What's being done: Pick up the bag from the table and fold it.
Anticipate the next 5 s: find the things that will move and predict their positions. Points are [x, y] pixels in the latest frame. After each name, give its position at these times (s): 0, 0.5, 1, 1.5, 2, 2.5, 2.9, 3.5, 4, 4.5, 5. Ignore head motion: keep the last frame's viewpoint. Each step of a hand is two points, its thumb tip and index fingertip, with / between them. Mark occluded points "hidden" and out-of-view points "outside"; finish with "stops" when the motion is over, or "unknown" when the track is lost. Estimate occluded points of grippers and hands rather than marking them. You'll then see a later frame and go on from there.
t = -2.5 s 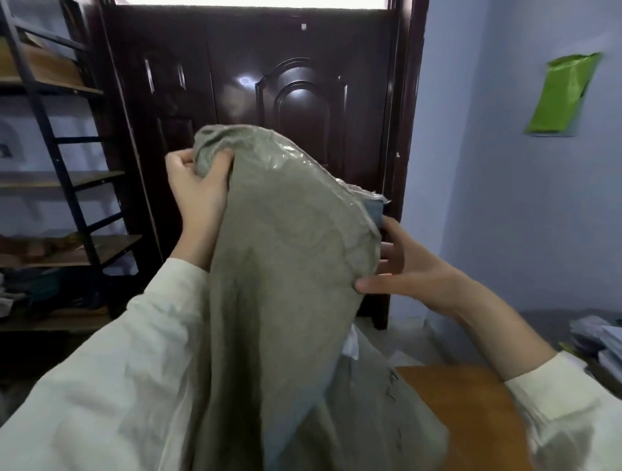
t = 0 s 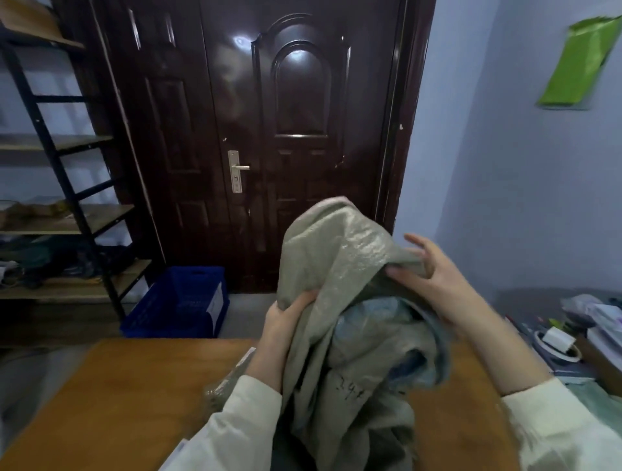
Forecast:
gray-green woven bag: [355, 330] [348, 341] [356, 319] [345, 333] [324, 318] [341, 308] [354, 325] [423, 376] outside [571, 430] outside
left hand: [314, 290]/[314, 294] [363, 281]/[332, 257] [342, 307]/[307, 305] [308, 308]/[307, 290] [409, 351]/[380, 277] [338, 318]/[313, 300] [347, 342]/[320, 304] [417, 340]/[413, 293] outside/[554, 258] [614, 468]/[568, 424] outside/[571, 357]
right hand: [381, 274]/[393, 234] [340, 327]/[375, 238] [397, 292]/[406, 304] [426, 305]/[501, 200] [363, 308]/[380, 266] [390, 292]/[386, 271] [376, 327]/[399, 201] [466, 334]/[443, 294] outside outside outside

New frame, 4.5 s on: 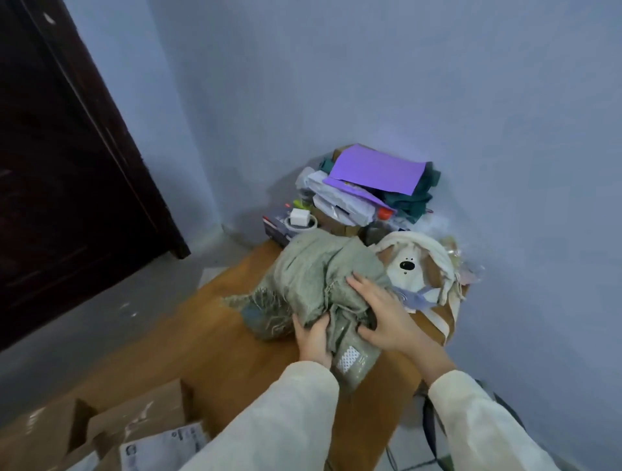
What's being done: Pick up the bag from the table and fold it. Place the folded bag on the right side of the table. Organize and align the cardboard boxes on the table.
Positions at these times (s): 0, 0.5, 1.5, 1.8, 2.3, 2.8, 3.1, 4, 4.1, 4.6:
gray-green woven bag: [316, 291] [342, 332] [345, 343] [342, 324] [331, 284] stops
left hand: [336, 310]/[307, 295] [325, 267]/[288, 239] [306, 272]/[305, 264] [217, 303]/[226, 298] outside outside outside unknown
right hand: [357, 326]/[349, 273] [370, 303]/[372, 263] [352, 327]/[345, 291] [353, 340]/[343, 299] outside/[260, 420] outside outside unknown

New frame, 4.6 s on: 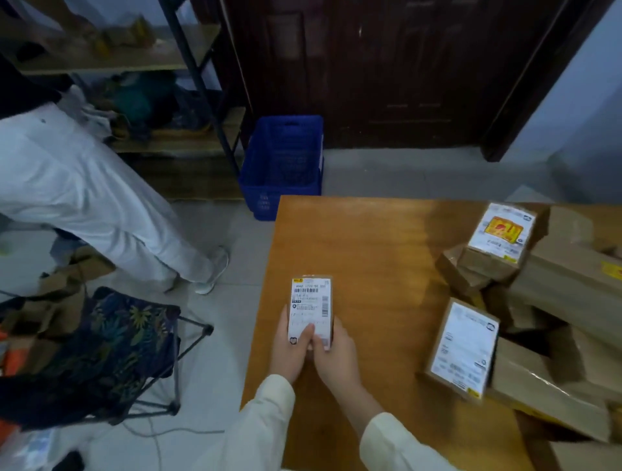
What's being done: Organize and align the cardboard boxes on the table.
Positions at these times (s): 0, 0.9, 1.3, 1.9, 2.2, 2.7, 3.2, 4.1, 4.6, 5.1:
small cardboard box with white label: [310, 313] [303, 209] stops
cardboard box with fragile sticker on its label: [500, 239] [500, 239] [500, 239] [498, 236] [491, 228] [370, 297] [349, 322] [293, 263] [292, 268] [292, 270]
left hand: [313, 327]/[303, 304] [301, 216]/[294, 203] [304, 197]/[287, 188] [484, 254]/[470, 256] [487, 236]/[458, 238] [377, 273]/[363, 254] [344, 343]/[325, 311] [285, 278]/[268, 258] [282, 278]/[272, 266] [443, 371]/[414, 343]
right hand: [313, 333]/[316, 317] [302, 222]/[310, 218] [370, 195]/[382, 191] [524, 189]/[531, 187] [503, 194]/[517, 190] [386, 304]/[401, 315] [354, 334]/[359, 317] [290, 280]/[307, 256] [355, 293]/[368, 276] [442, 405]/[461, 383]

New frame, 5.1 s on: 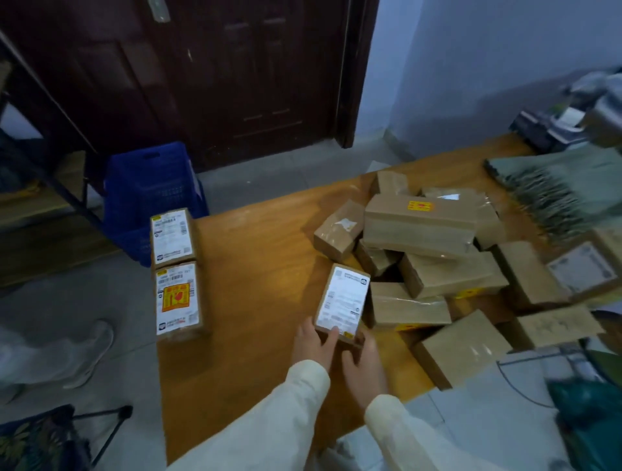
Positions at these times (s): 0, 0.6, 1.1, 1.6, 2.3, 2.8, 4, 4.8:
small cardboard box with white label: [342, 304] [303, 328] [235, 422] [197, 408] [203, 372] [187, 378] [184, 382] [184, 382]
small cardboard box with white label: [462, 350] [462, 350] [462, 350] [462, 350] [462, 350] [462, 350] [417, 357] [288, 326]
left hand: [335, 327]/[311, 316] [333, 360]/[317, 369] [249, 445]/[201, 446] [197, 428]/[156, 420] [203, 390]/[172, 385] [221, 384]/[201, 371] [414, 355]/[422, 360] [286, 335]/[284, 350]
right hand: [343, 354]/[353, 330] [312, 313]/[308, 286] [254, 456]/[252, 402] [201, 440]/[200, 403] [203, 397]/[205, 372] [363, 378]/[361, 368] [421, 381]/[426, 359] [285, 341]/[299, 310]

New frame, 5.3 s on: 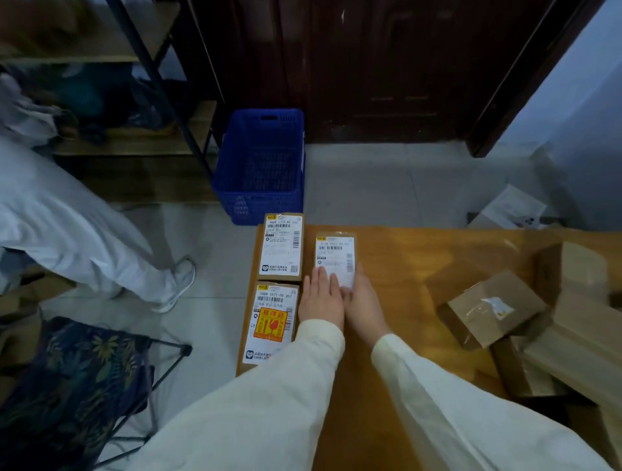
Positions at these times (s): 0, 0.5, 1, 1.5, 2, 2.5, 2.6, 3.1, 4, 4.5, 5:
small cardboard box with white label: [334, 264] [328, 245] stops
small cardboard box with torn label patch: [492, 308] [492, 308] [492, 308] [487, 303] [441, 310] [404, 350] [392, 370] [336, 370] [329, 319] [322, 324] [322, 324]
left hand: [332, 291]/[330, 263] [324, 273]/[324, 243] [426, 285]/[420, 248] [499, 346]/[477, 289] [414, 323]/[434, 328] [379, 371]/[372, 342] [371, 396]/[359, 364] [350, 404]/[328, 390] [338, 363]/[319, 339] outside/[529, 415] outside/[537, 463]
right hand: [338, 287]/[351, 261] [329, 266]/[345, 241] [438, 308]/[446, 296] [471, 359]/[489, 331] [452, 339]/[442, 332] [410, 387]/[424, 368] [397, 410]/[413, 385] [350, 408]/[353, 383] [347, 353]/[349, 334] outside outside

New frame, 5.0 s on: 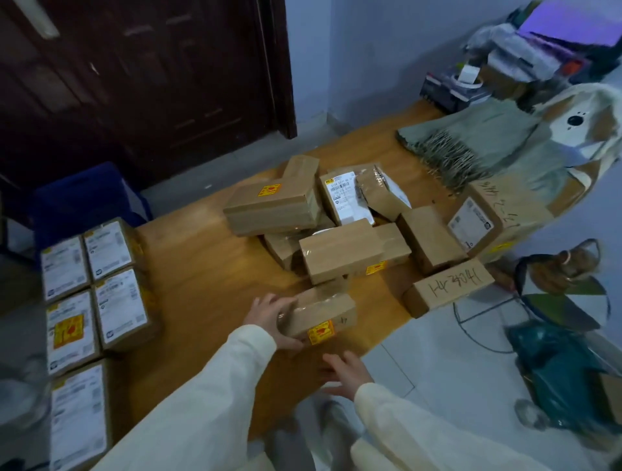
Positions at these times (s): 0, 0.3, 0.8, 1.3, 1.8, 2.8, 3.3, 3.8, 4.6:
cardboard box with fragile sticker on its side: [319, 316] [300, 348] [226, 374] [212, 393] [163, 399] [137, 371] stops
small cardboard box with white label: [341, 251] [341, 251] [341, 251] [341, 251] [341, 251] [341, 251] [312, 256] [264, 305] [229, 305]
left hand: [300, 344]/[296, 297] [281, 377]/[292, 365] [228, 393]/[207, 384] [204, 410]/[172, 391] [169, 418]/[148, 394] [221, 352]/[189, 318] [322, 297]/[302, 256] [232, 339]/[244, 337] [216, 293]/[208, 268]
right hand: [323, 360]/[327, 362] [307, 385]/[310, 358] [235, 391]/[242, 362] [219, 353]/[216, 330] [181, 426]/[183, 389] [277, 320]/[287, 315] unknown

